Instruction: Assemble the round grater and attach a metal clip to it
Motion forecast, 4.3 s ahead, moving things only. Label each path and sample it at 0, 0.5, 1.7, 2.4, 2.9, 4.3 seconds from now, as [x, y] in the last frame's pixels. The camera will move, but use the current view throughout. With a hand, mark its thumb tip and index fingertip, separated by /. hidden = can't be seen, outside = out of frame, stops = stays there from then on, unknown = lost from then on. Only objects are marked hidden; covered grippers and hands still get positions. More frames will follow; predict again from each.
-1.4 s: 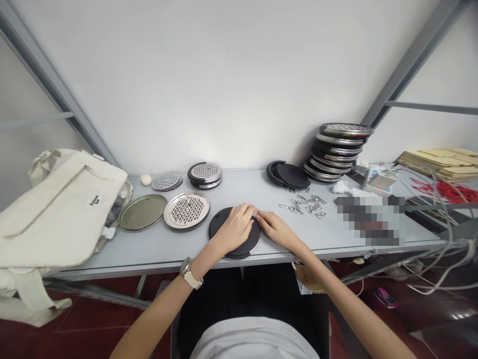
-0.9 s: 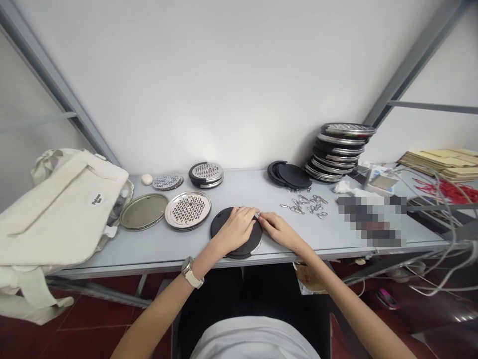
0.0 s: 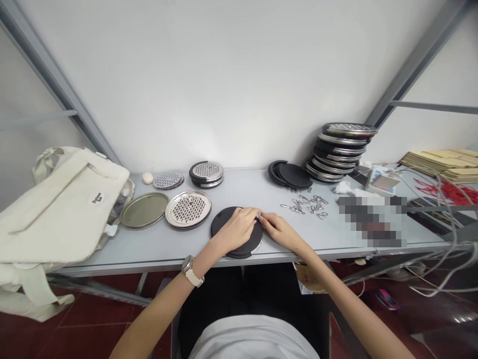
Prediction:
right hand: [259, 218]/[259, 228] [260, 217]/[260, 228] [261, 217]/[261, 226] [262, 216]/[266, 226] [263, 216]/[267, 225] [262, 220]/[270, 229]

